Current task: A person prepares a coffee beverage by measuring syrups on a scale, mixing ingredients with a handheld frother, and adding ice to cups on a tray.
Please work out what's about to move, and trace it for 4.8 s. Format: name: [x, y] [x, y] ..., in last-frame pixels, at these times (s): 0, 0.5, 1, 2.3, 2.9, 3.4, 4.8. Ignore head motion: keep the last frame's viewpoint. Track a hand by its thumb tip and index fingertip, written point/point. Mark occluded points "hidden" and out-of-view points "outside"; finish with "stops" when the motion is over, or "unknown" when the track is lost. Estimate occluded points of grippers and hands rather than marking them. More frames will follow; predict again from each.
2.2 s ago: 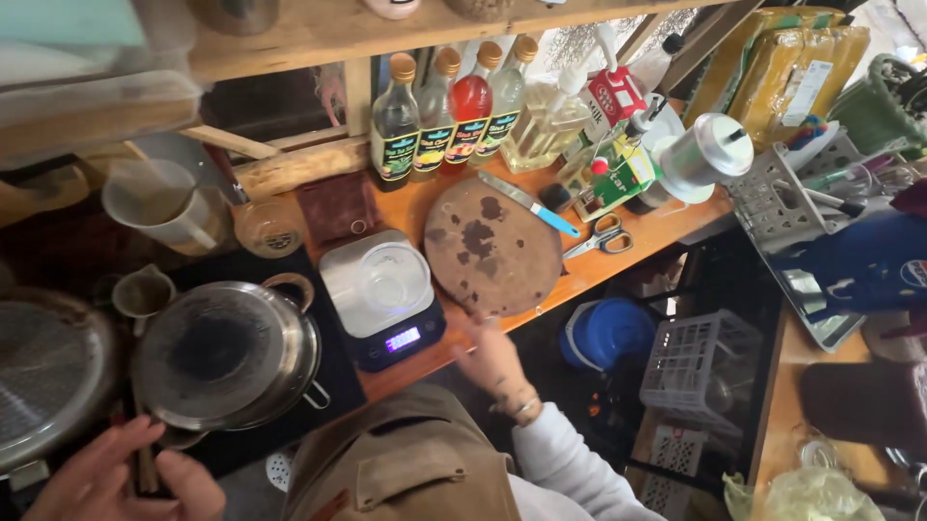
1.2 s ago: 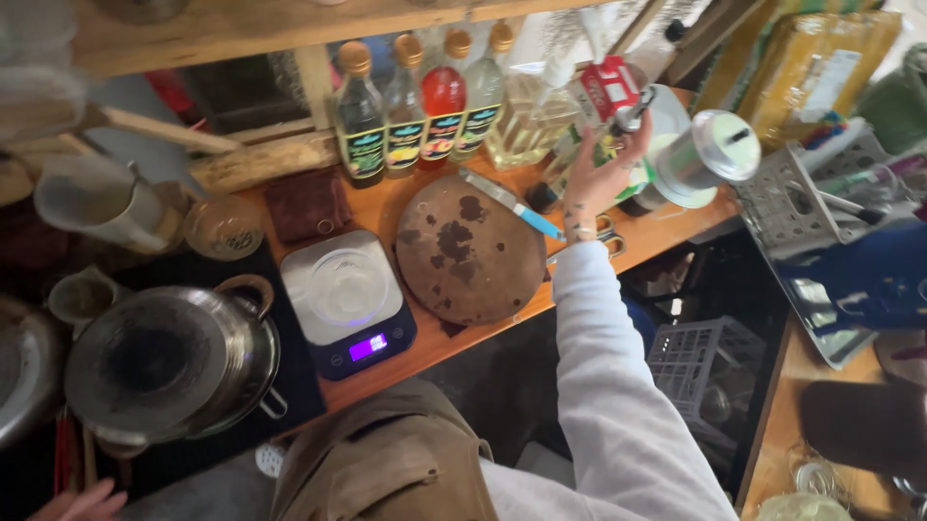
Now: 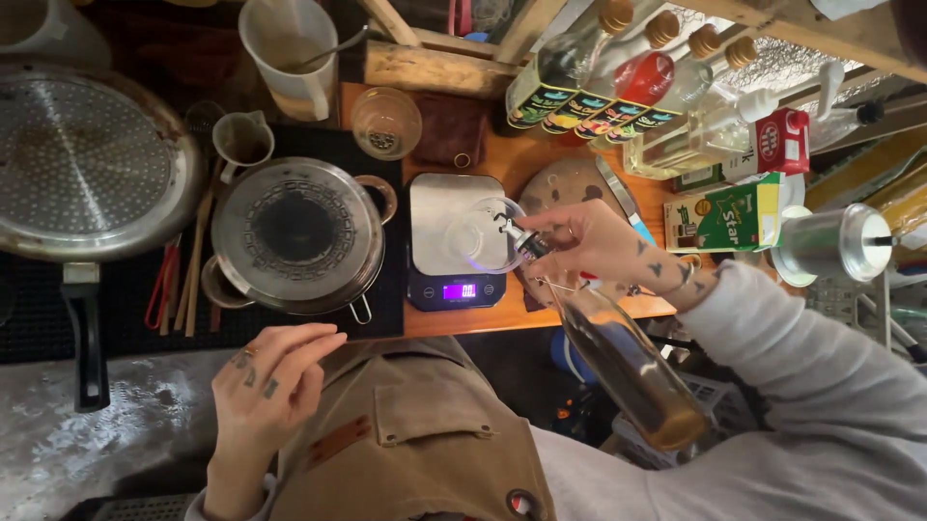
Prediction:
glass syrup bottle with pour spout: [618, 352] [644, 355] [653, 348] [661, 346] [665, 343] [669, 343] [658, 349]
left hand: [298, 343]/[339, 338] [247, 370]/[291, 362] [228, 384]/[272, 379] [214, 379]/[260, 378] [205, 380]/[251, 379] stops
right hand: [532, 272]/[513, 226] [526, 263]/[514, 222] [522, 258]/[515, 217] [521, 259]/[509, 215] [519, 261]/[518, 227] [519, 262]/[508, 216] [520, 274]/[494, 220]

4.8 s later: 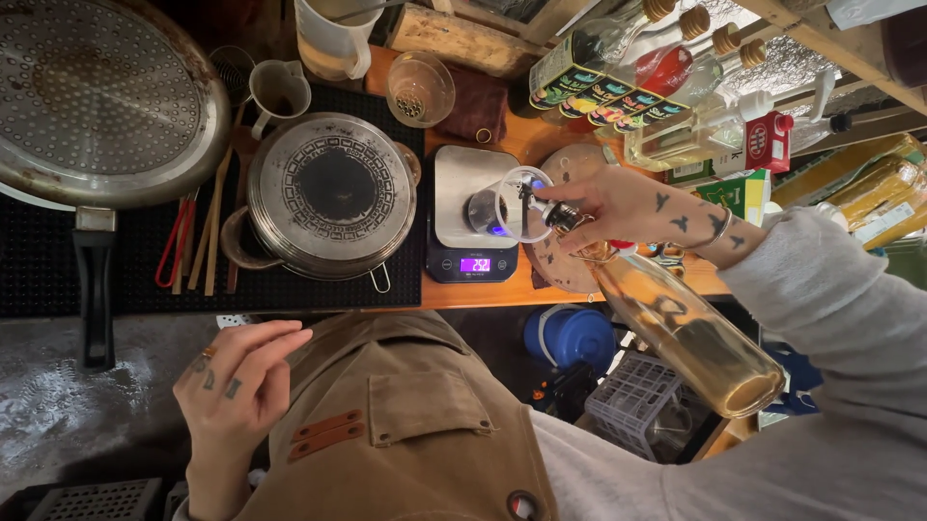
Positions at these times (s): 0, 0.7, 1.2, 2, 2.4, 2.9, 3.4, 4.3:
glass syrup bottle with pour spout: [675, 320] [664, 314] [662, 314] [651, 320] [643, 292] [714, 166] [601, 111] [593, 120]
left hand: [255, 336]/[305, 336] [244, 335]/[293, 336] [241, 336]/[289, 334] [247, 334]/[291, 330] [269, 318]/[312, 314] [352, 315]/[389, 308] [342, 314]/[385, 311] [429, 348]/[458, 338]
right hand: [558, 246]/[529, 195] [549, 246]/[527, 194] [554, 244]/[529, 183] [564, 237]/[543, 174] [636, 258]/[710, 184] [726, 165]/[879, 142] [598, 99]/[669, 79] [524, 292]/[526, 268]

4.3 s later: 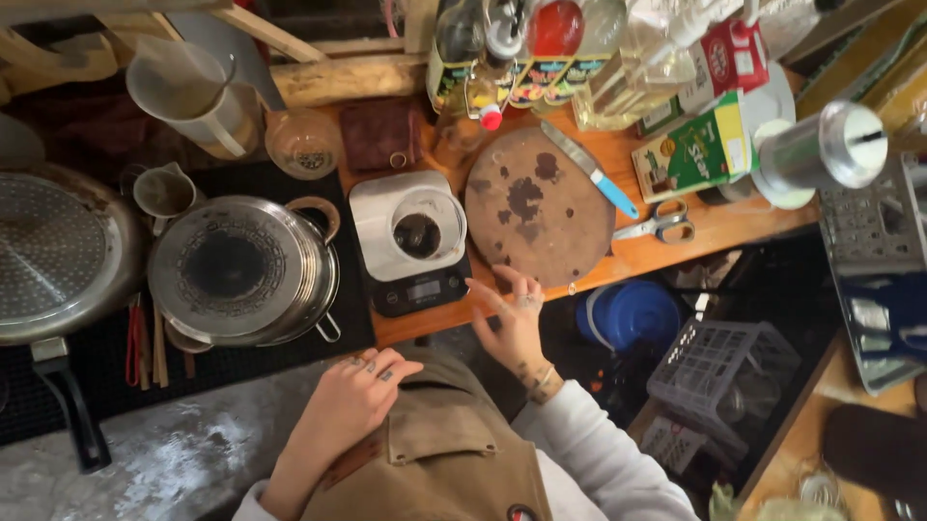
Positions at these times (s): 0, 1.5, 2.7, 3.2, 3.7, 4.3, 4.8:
brown cloth: [381, 136] [381, 136] [381, 136] [379, 142] [378, 93] [523, 399] [441, 292]
left hand: [388, 385]/[415, 368] [440, 328]/[446, 325] [327, 189]/[292, 135] [371, 140]/[333, 125] [361, 91]/[320, 70] [497, 371]/[480, 343] [401, 402]/[395, 391]
right hand: [479, 303]/[469, 281] [666, 416]/[672, 404] [666, 386]/[666, 376] [675, 394]/[674, 386] [673, 384]/[669, 377] [497, 399]/[505, 343] [441, 324]/[432, 284]

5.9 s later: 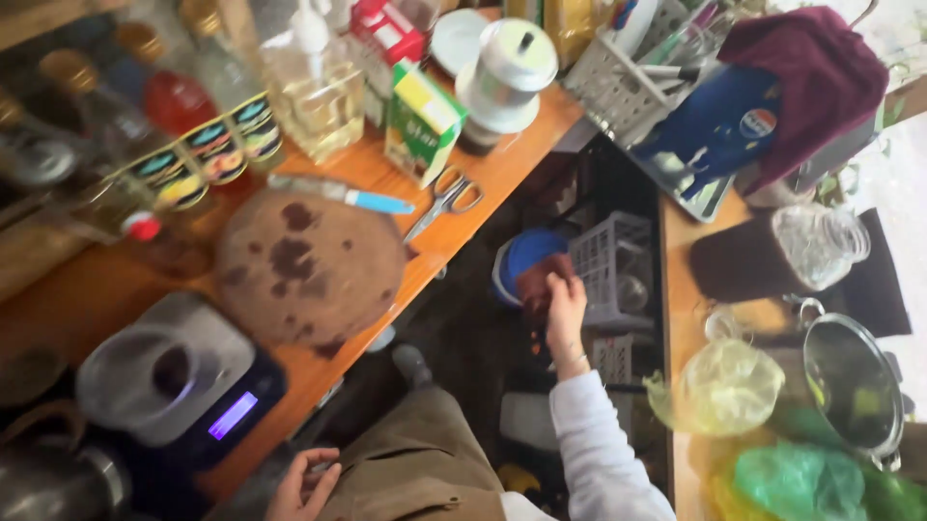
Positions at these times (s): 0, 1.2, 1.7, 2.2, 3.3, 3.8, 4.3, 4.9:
brown cloth: [542, 287] hidden hidden [527, 131] stops
metal phin coffee filter with lid: [507, 72] [507, 72] [511, 149] [274, 214] [133, 226] [49, 268] [39, 282] outside
glass coffee mug with handle: [478, 135] [497, 145] hidden hidden [255, 331] [245, 330] [234, 339] [211, 338]
left hand: [337, 469]/[337, 457] [447, 278]/[447, 273] [441, 192]/[436, 183] [160, 314]/[166, 285] outside outside outside outside
right hand: [550, 275]/[552, 269] [522, 143]/[543, 148] [508, 200]/[515, 157] [312, 264]/[310, 221] [270, 299]/[290, 273] [240, 308]/[269, 275] [228, 318]/[245, 290] [215, 308]/[259, 268]

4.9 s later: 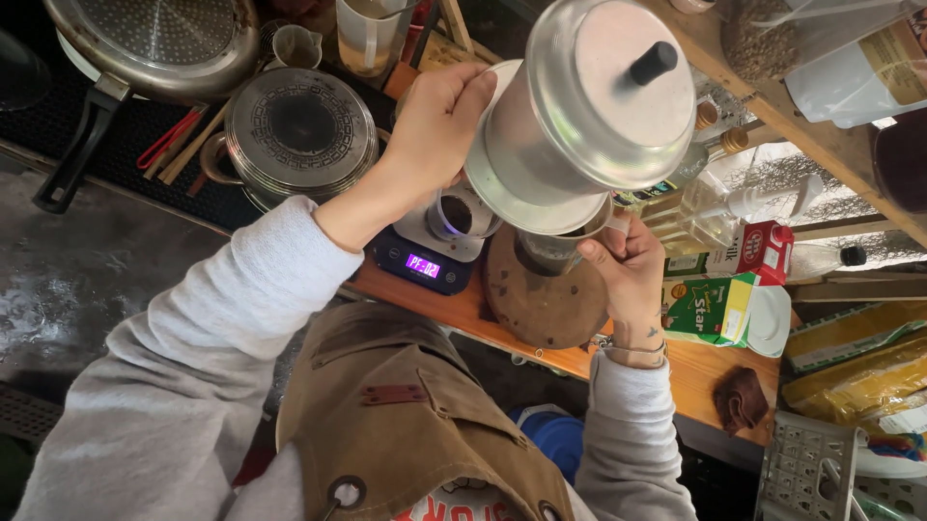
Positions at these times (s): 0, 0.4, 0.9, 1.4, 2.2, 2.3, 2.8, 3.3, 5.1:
brown cloth: [740, 399] [740, 399] [740, 399] [740, 399] [740, 399] [740, 399] [740, 399] hidden [589, 412]
metal phin coffee filter with lid: [579, 116] [580, 118] [576, 119] [574, 120] [577, 107] [591, 111] [647, 197] [745, 398] [787, 341]
glass coffee mug with handle: [556, 246] [557, 248] [558, 248] [542, 252] [552, 243] [549, 246] [571, 277] hidden hidden
left hand: [488, 74]/[489, 118] [487, 73]/[476, 119] [485, 75]/[484, 119] [481, 78]/[489, 118] [496, 68]/[512, 101] [512, 72]/[534, 101] [630, 164]/[638, 173] [783, 336]/[766, 340] [553, 362]/[543, 315]
right hand: [582, 241]/[623, 258] [581, 243]/[622, 259] [579, 246]/[619, 260] [556, 247]/[596, 257] [580, 244]/[617, 259] [584, 246]/[620, 265] [621, 284]/[636, 292] [693, 425]/[727, 420] [627, 415]/[624, 404]

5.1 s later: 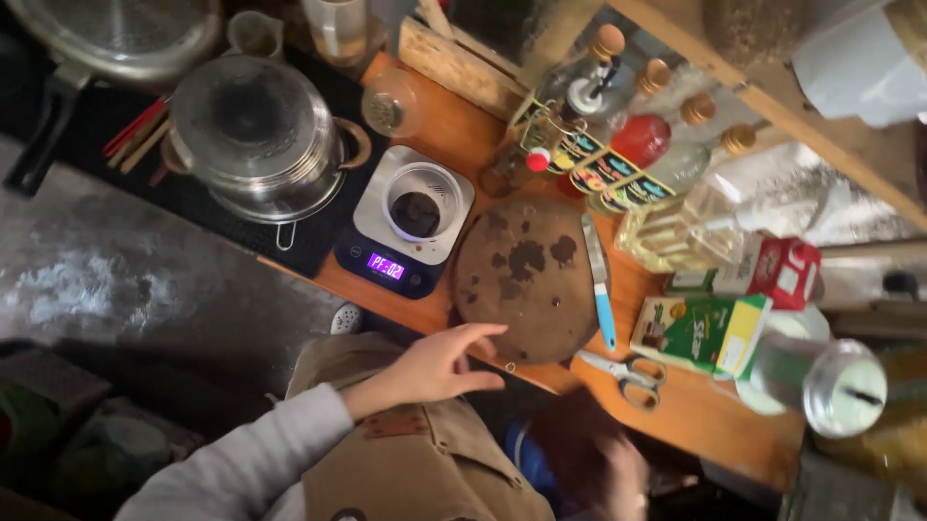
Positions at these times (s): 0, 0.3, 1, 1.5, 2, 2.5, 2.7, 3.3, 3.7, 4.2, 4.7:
brown cloth: [572, 434] [473, 337] [473, 328] [455, 250] [397, 276] [456, 234] [455, 263] [501, 366] [693, 479] [653, 367] [653, 367]
clear plastic cup: [422, 205] [422, 205] [422, 205] [416, 212] [375, 167] [400, 210] [402, 198] [413, 198] stops
left hand: [501, 383]/[505, 329] [448, 343]/[438, 332] [404, 212]/[437, 177] [396, 266]/[415, 153] [386, 212]/[374, 117] [395, 253]/[410, 166] [396, 238]/[406, 153] [341, 276]/[340, 245] [340, 286]/[334, 250] [344, 288]/[346, 245] [327, 309]/[349, 246]
right hand: [609, 443]/[610, 431] [465, 354]/[478, 320] [456, 330]/[480, 304] [438, 250]/[466, 220] [406, 299]/[395, 266] [445, 238]/[446, 201] [454, 273]/[457, 243] [490, 378]/[506, 347] [691, 469]/[722, 477] [597, 407]/[611, 393] [408, 327]/[411, 288]

